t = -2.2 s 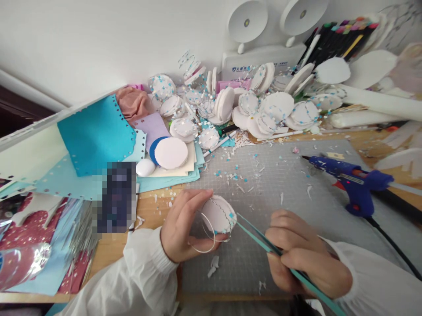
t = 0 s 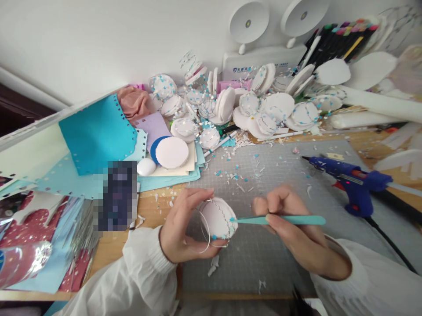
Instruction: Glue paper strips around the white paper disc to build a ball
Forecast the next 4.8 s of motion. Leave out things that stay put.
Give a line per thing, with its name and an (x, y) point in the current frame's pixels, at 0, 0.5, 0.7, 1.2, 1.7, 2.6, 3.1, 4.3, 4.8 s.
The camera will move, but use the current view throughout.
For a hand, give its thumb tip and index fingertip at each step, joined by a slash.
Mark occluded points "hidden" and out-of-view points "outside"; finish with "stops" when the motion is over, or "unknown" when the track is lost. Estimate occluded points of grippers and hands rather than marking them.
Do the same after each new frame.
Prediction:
white disc ornament with paper loops and blue bits: (217, 219) (213, 203) (211, 203) (217, 211) stops
teal tweezers: (282, 220) (302, 179) (294, 173) (255, 177) (260, 177) (275, 218) (275, 215) (266, 203) (239, 184)
left hand: (224, 237)/(217, 193) (212, 219)/(198, 169) (208, 216)/(201, 170) (214, 230)/(214, 177) (174, 195)/(180, 213) (219, 218)/(225, 220) (222, 220)/(226, 220) (218, 242)/(231, 242) (261, 305)/outside
right hand: (268, 214)/(272, 216) (297, 172)/(298, 173) (289, 170)/(287, 168) (252, 178)/(249, 178) (253, 176)/(251, 177) (261, 220)/(266, 222) (263, 214)/(267, 217) (274, 201)/(271, 199) (243, 183)/(241, 185)

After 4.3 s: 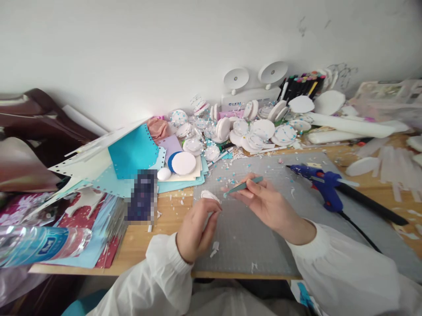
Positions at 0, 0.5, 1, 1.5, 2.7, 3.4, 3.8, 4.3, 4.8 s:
white disc ornament with paper loops and blue bits: (210, 199) (210, 199) (210, 199) (217, 205) (213, 199) stops
teal tweezers: (243, 185) (231, 180) (233, 180) (242, 185) (230, 235) (223, 232) (224, 231) (222, 228) (222, 228)
blue hot glue gun: (322, 181) (322, 181) (322, 181) (322, 181) (322, 181) (322, 181) (330, 169) (269, 191) (269, 192)
left hand: (215, 215)/(223, 213) (238, 242)/(251, 247) (179, 238)/(181, 253) (224, 210)/(219, 186) (235, 234)/(240, 258) (227, 216)/(229, 236) (230, 218)/(230, 238) (230, 214)/(223, 237) (231, 215)/(219, 235)
right hand: (246, 182)/(248, 185) (233, 178)/(234, 182) (234, 177)/(236, 181) (243, 180)/(243, 185) (253, 265)/(244, 267) (320, 196)/(340, 192) (311, 180)/(328, 183) (262, 199)/(271, 204) (262, 201)/(271, 208)

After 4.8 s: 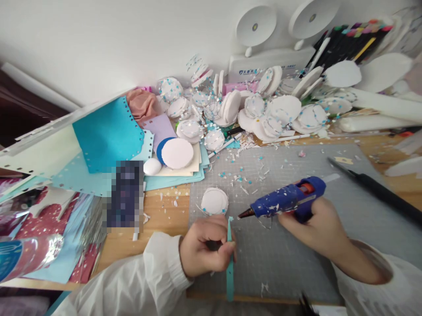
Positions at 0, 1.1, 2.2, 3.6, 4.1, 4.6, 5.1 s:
white disc ornament with paper loops and blue bits: (215, 202) (215, 202) (215, 202) (214, 204) (223, 219) stops
teal tweezers: (230, 260) (230, 261) (243, 308) (290, 223) (302, 247) (298, 251) (297, 243)
blue hot glue gun: (289, 198) (285, 201) (384, 194) (369, 190) stops
left hand: (245, 244)/(225, 266) (243, 245)/(226, 266) (253, 282)/(247, 303) (216, 221)/(219, 184) (222, 244)/(221, 196) (222, 245)/(221, 197) (221, 241)/(221, 198)
right hand: (279, 209)/(291, 220) (279, 209)/(290, 222) (369, 198)/(416, 208) (276, 214)/(292, 220) (280, 231)/(310, 247) (275, 240)/(305, 253) (274, 232)/(301, 242)

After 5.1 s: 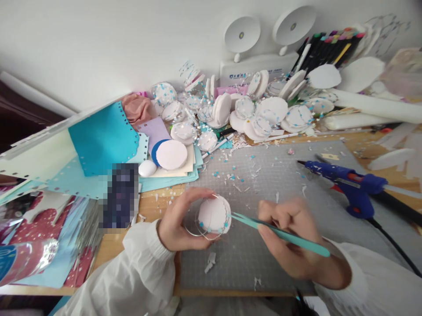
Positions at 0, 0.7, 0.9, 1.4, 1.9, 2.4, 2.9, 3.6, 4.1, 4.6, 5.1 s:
white disc ornament with paper loops and blue bits: (214, 216) (214, 215) (214, 215) (213, 215) (215, 218) (210, 208) (209, 208) (206, 203) (201, 205) (199, 204) (199, 197)
teal tweezers: (282, 233) (273, 221) (271, 216) (267, 211) (265, 210) (280, 191) (283, 186) (279, 187) (275, 186) (272, 186) (262, 195)
left hand: (214, 237)/(212, 195) (217, 236)/(214, 195) (216, 237)/(212, 194) (214, 240)/(210, 195) (213, 241)/(211, 197) (212, 231)/(204, 183) (212, 230)/(204, 180) (210, 227)/(198, 174) (204, 225)/(195, 175) (199, 225)/(192, 175) (205, 216)/(193, 169)
right hand: (261, 225)/(284, 231) (256, 211)/(273, 217) (256, 207)/(272, 213) (254, 205)/(267, 206) (251, 204)/(263, 205) (273, 185)/(284, 189) (275, 181)/(286, 186) (267, 188)/(268, 183) (265, 186)/(265, 185) (263, 187)/(263, 185) (253, 198)/(251, 196)

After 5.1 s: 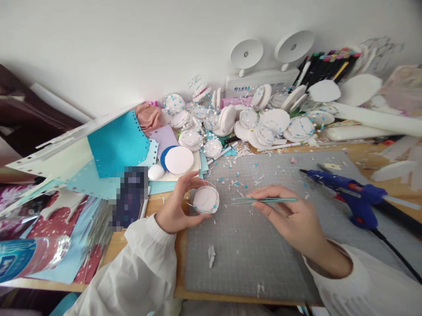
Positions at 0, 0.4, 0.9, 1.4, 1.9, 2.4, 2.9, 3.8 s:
white disc ornament with paper loops and blue bits: (205, 200) (210, 204) (212, 218) (212, 218) (212, 218) (212, 218) (212, 218) (209, 206)
teal tweezers: (265, 200) (266, 189) (235, 178) (253, 179) (260, 215) (256, 216) (255, 212) (272, 198)
left hand: (210, 219)/(200, 174) (210, 228)/(206, 179) (206, 222)/(211, 191) (194, 194)/(201, 194) (216, 220)/(220, 216) (219, 224)/(220, 226) (217, 223)/(220, 225) (214, 221)/(216, 187)
right hand: (256, 203)/(255, 201) (256, 188)/(255, 188) (229, 179)/(228, 179) (244, 180)/(243, 180) (252, 216)/(253, 218) (247, 219)/(249, 220) (247, 214)/(251, 214) (265, 199)/(266, 197)

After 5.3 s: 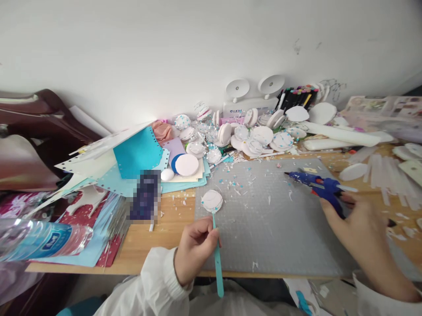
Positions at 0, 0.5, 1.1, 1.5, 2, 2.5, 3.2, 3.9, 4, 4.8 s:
teal tweezers: (217, 255) (221, 233) (223, 229) (223, 230) (223, 230) (223, 230) (224, 230) (238, 234) (243, 236) (256, 193)
blue hot glue gun: (321, 186) (332, 172) (266, 191) (267, 196) (266, 196) (266, 195) (303, 175) (307, 179) stops
left hand: (222, 227)/(215, 250) (227, 216)/(213, 231) (228, 216)/(214, 230) (230, 221)/(218, 234) (231, 221)/(218, 233) (230, 222)/(217, 234) (231, 217)/(215, 232) (238, 209)/(236, 232) (244, 210)/(234, 234) (221, 212)/(216, 178)

